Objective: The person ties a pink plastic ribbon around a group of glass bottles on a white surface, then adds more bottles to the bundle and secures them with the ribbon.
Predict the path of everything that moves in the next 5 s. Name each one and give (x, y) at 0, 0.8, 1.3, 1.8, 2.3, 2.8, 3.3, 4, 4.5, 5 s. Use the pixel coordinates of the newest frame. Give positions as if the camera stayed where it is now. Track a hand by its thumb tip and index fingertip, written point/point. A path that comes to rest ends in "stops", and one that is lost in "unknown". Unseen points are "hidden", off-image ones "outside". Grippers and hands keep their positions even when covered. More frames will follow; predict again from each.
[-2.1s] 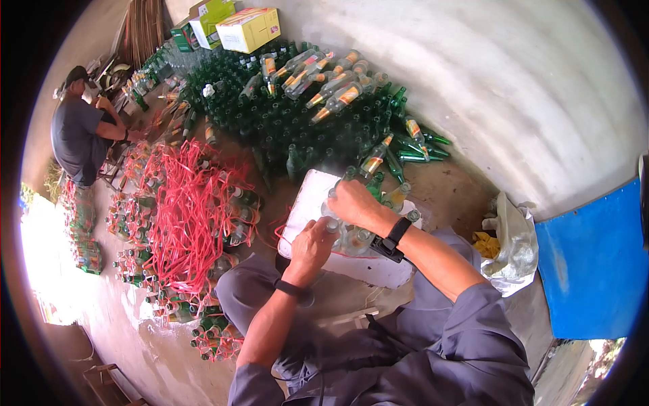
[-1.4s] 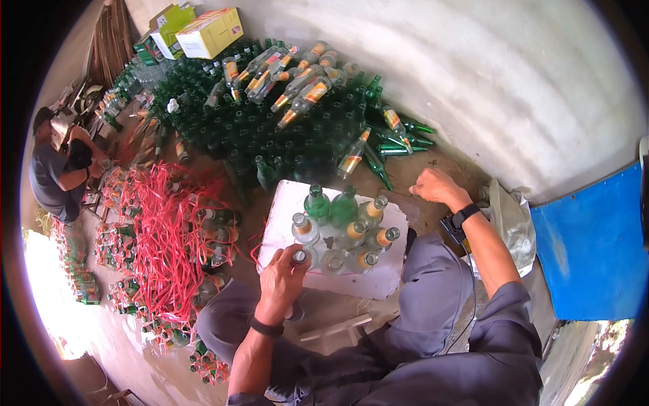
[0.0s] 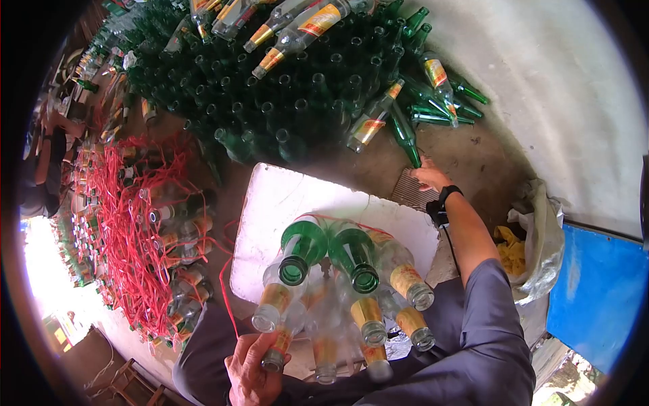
green glass bottle: (404, 133) (403, 132) (414, 136) (440, 169) (487, 197) (481, 379) outside outside (310, 341) (312, 324)
left hand: (280, 351)/(274, 333) (280, 352)/(275, 333) (283, 355)/(274, 337) (285, 360)/(273, 341) (286, 361)/(273, 345) (282, 361)/(272, 347) (283, 355)/(268, 340) (280, 357)/(262, 346) (289, 360)/(273, 348) (286, 360)/(269, 350)
right hand: (408, 173)/(422, 158) (406, 169)/(411, 169) (426, 146)/(426, 159) (470, 180)/(469, 186) (533, 228)/(526, 240) unknown

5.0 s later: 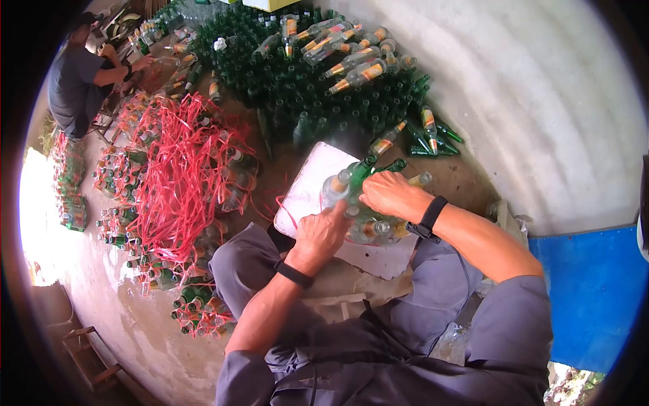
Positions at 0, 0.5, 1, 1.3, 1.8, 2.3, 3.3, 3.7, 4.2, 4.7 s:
pink plastic ribbon: (284, 206) (284, 206) (284, 206) (281, 210) (331, 234) (331, 234) (282, 230) (259, 215) (263, 188) (319, 124)
left hand: (348, 222)/(341, 209) (347, 221)/(339, 209) (343, 223)/(336, 211) (334, 221)/(327, 223) (328, 241)/(326, 230) (342, 269)/(333, 247) (220, 247)/(214, 242) (159, 229)/(155, 230) (139, 201)/(136, 210) (254, 168)/(249, 184)
right hand: (364, 199)/(380, 197) (363, 189)/(374, 179) (357, 225)/(365, 217) (357, 260)/(360, 254) (345, 246)/(340, 244) (349, 252)/(346, 238) (361, 244)/(362, 246) (360, 241)/(363, 247) (365, 237)/(359, 243) (364, 242)/(357, 244)

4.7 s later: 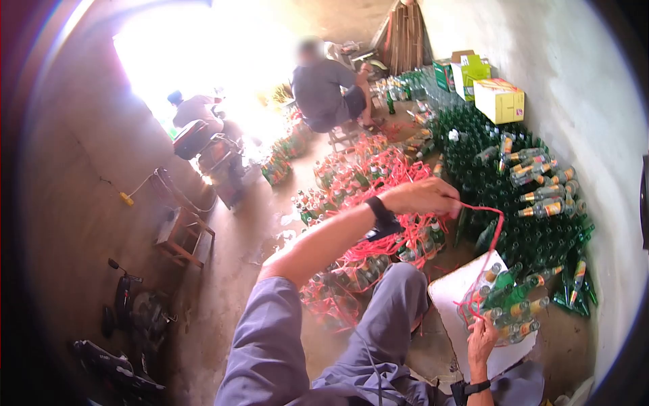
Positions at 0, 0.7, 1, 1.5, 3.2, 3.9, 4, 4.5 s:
pink plastic ribbon: (499, 225) (548, 256) (566, 296) (566, 317) (547, 301) (536, 319) (535, 321) (503, 339)
left hand: (461, 207)/(453, 216) (515, 245)/(510, 253) (544, 258)/(542, 265) (557, 286)/(553, 288) (525, 253)/(513, 249) (508, 260)/(500, 265) (505, 261)/(497, 264) (492, 264)/(493, 268)
right hand: (480, 320)/(474, 320) (479, 321)/(475, 319) (477, 324)/(475, 319) (485, 326)/(474, 323) (495, 326)/(477, 324) (497, 327)/(480, 324) (498, 327)/(479, 324) (496, 329)/(488, 333)

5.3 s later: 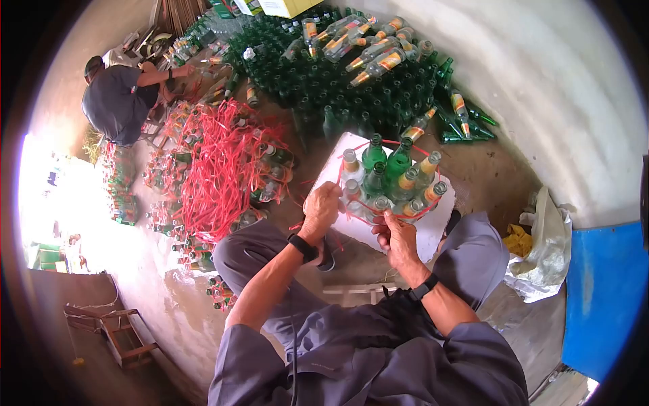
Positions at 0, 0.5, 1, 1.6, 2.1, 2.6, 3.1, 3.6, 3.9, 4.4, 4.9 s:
pink plastic ribbon: (365, 216) (336, 176) (336, 180) (343, 186) (346, 181) (346, 202) (352, 211) (370, 207) (371, 206) (375, 207) (382, 196)
left hand: (336, 189)/(340, 197) (341, 191)/(346, 197) (343, 199)/(349, 204) (342, 202)/(347, 207) (352, 200)/(359, 203) (357, 218)/(364, 228) (364, 233)/(371, 240) (355, 207)/(361, 187) (354, 201)/(363, 186) (360, 203)/(366, 184) (375, 206)/(369, 182)
right hand: (388, 210)/(378, 220) (347, 211)/(346, 201) (350, 195)/(345, 178) (349, 190)/(344, 174) (352, 189)/(349, 173) (355, 195)/(352, 178) (357, 216)/(358, 220) (371, 217)/(369, 221) (379, 214)/(379, 216) (386, 218)/(389, 218) (398, 196)/(405, 202)

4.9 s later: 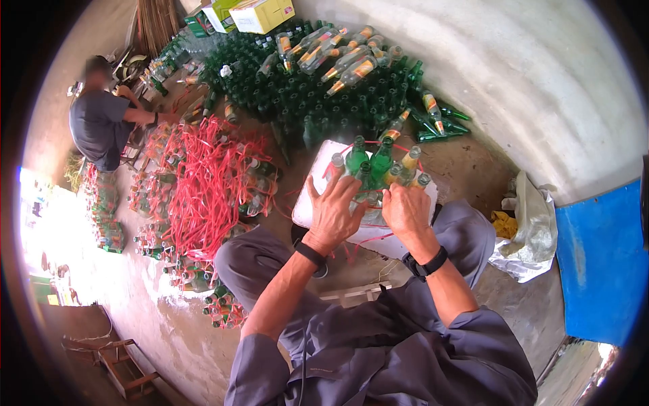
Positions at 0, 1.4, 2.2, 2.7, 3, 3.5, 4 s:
pink plastic ribbon: (371, 195) (380, 219) (386, 215) (384, 211) (386, 210) (384, 209) (378, 202)
left hand: (366, 205)/(358, 184) (387, 212)/(399, 187) (384, 212)/(407, 183) (381, 207)/(407, 181) (379, 202)/(401, 182) (381, 200)/(380, 184) (364, 187)/(366, 183)
right hand: (386, 193)/(393, 198) (380, 205)/(374, 219) (376, 213)/(368, 226) (374, 215)/(369, 224) (377, 215)/(371, 223) (376, 214)/(372, 218) (379, 212)/(373, 216)

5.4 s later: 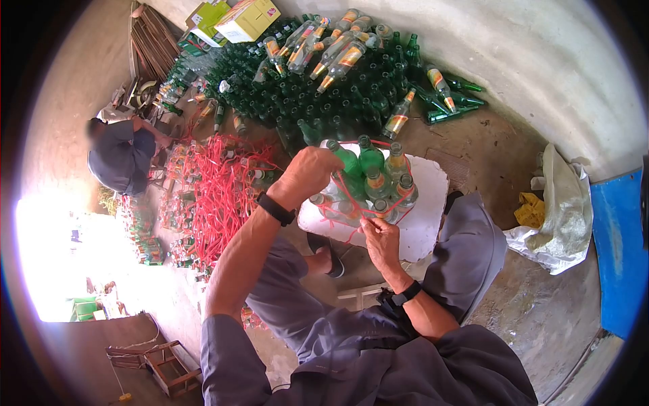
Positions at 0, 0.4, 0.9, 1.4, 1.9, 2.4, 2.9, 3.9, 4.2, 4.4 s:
pink plastic ribbon: (352, 201) (352, 200) (355, 202) (361, 212) (370, 215) (377, 218) (380, 218) (373, 226) (371, 219) (367, 205)
left hand: (330, 166)/(339, 165) (334, 163)/(339, 163) (333, 162)/(339, 160) (328, 177)/(353, 159) (355, 210)/(356, 191) (356, 214)/(355, 201) (356, 209)/(355, 184) (353, 212)/(354, 199) stops
right hand: (362, 220)/(360, 223) (362, 220)/(358, 228) (368, 222)/(364, 231) (375, 228)/(371, 235) (380, 224)/(378, 238) (389, 227)/(396, 241) (391, 229)/(403, 242) (387, 243)/(401, 251) (387, 228)/(399, 237) (384, 204)/(399, 215)

